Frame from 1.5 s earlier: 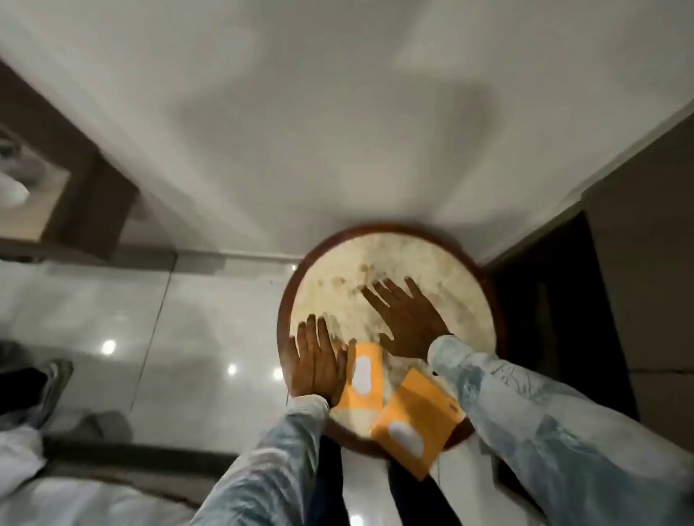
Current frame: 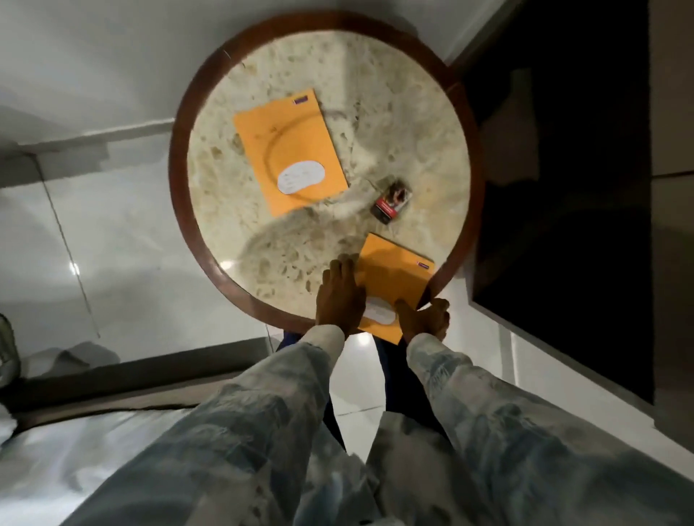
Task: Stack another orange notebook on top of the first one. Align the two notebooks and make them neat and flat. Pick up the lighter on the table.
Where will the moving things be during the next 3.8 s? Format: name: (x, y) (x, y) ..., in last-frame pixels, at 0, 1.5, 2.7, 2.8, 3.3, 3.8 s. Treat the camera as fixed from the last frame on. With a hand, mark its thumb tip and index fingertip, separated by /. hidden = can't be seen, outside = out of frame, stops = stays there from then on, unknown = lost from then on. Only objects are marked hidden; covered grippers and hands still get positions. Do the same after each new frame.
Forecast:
orange notebook with white label: (388, 284) (283, 122) (289, 164) stops
orange notebook with white label: (291, 152) (276, 82) hidden hidden hidden hidden
small red and black lighter: (391, 201) (391, 201) (391, 201) (389, 195) (375, 165) (365, 137)
left hand: (361, 287)/(348, 260) (262, 145)/(246, 128) (269, 171)/(236, 162) (283, 163)/(247, 142) (320, 182)/(286, 147) (319, 183)/(287, 148)
right hand: (396, 304)/(427, 301) (318, 99)/(320, 81) (315, 143)/(331, 153) (351, 149)/(366, 150) (366, 179)/(384, 155) (356, 150)/(379, 120)

